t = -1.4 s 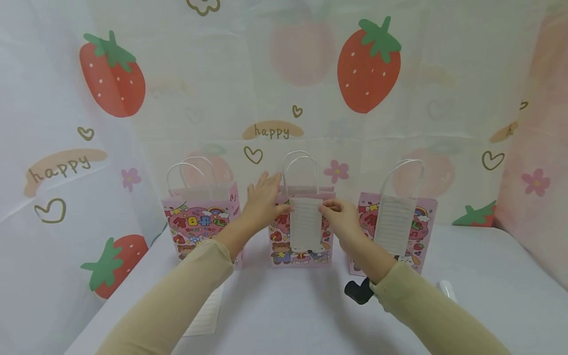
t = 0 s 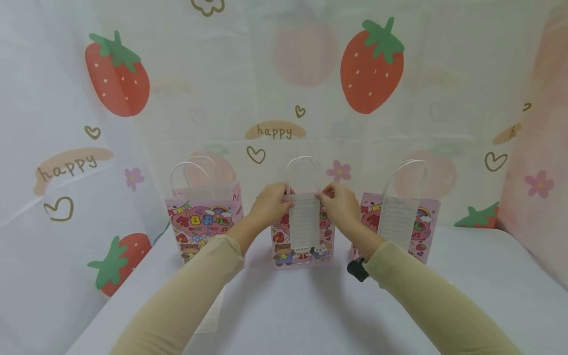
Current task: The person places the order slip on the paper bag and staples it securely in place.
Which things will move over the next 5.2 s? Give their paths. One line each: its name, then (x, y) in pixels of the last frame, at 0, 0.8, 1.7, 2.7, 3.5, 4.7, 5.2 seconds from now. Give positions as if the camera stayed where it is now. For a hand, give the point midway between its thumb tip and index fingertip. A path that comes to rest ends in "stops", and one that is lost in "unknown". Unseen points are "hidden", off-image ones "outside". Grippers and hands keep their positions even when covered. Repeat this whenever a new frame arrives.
right hand: (313, 194) (315, 192) (384, 205) (442, 230) (448, 253) (432, 288) (430, 289)

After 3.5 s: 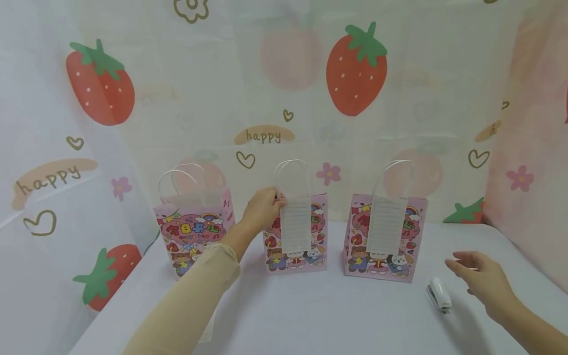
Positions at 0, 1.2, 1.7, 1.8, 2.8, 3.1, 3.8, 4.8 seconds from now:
small white stapler: (439, 295) (436, 294) (436, 291) (437, 290) (428, 281) (422, 273) (409, 265) (396, 258)
right hand: (436, 250) (421, 284) (420, 285) (421, 283) (410, 272) (408, 269) (393, 255) (381, 243)

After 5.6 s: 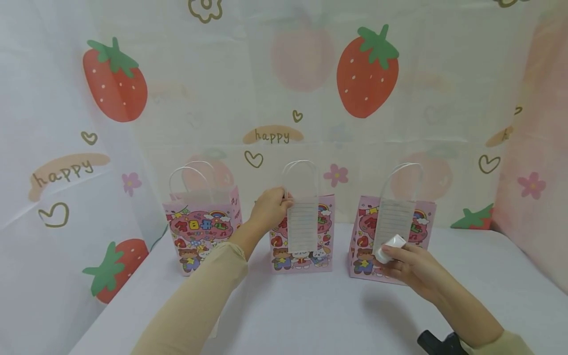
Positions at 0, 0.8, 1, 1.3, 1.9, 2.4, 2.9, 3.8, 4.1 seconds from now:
small white stapler: (390, 248) (362, 224) (357, 220) (349, 215) (334, 209) (321, 199) (310, 197) stops
right hand: (372, 238) (349, 219) (344, 216) (336, 213) (322, 208) (309, 197) (299, 197) (297, 206) (297, 203)

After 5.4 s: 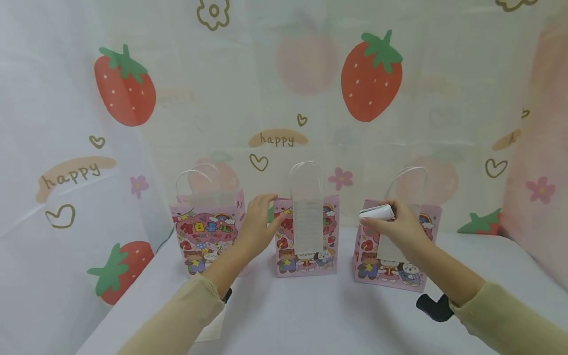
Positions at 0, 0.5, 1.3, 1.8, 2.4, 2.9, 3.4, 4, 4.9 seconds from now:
small white stapler: (377, 213) (395, 221) (424, 230) (435, 237) (439, 244) (448, 261) (457, 274) (454, 292) hidden
left hand: (278, 203) (268, 213) (255, 228) (248, 234) (241, 245) (231, 253) (219, 269) (213, 280) (210, 291)
right hand: (361, 207) (377, 214) (399, 226) (410, 229) (418, 237) (426, 252) (436, 258) (437, 274) unknown

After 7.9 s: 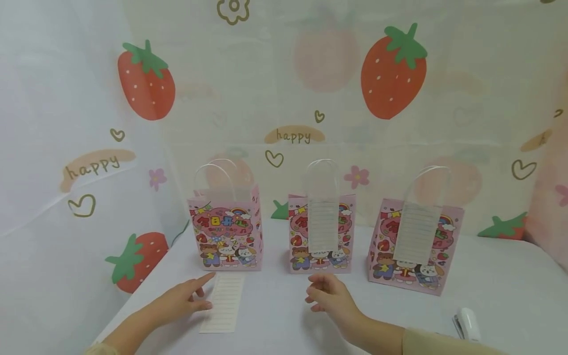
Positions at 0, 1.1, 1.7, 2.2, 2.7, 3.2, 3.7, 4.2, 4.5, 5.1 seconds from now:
white lined order slip: (223, 302) (223, 302) (223, 302) (223, 304) (224, 306) (221, 304) (223, 298) (223, 286) (223, 276) (225, 247)
left hand: (217, 283) (216, 287) (218, 288) (219, 287) (213, 276) (213, 269) (213, 267) (211, 261) (208, 249) (199, 219)
right hand: (303, 278) (245, 285) (239, 285) (238, 288) (239, 286) (241, 264) (238, 261) (236, 256) (235, 250) (233, 225)

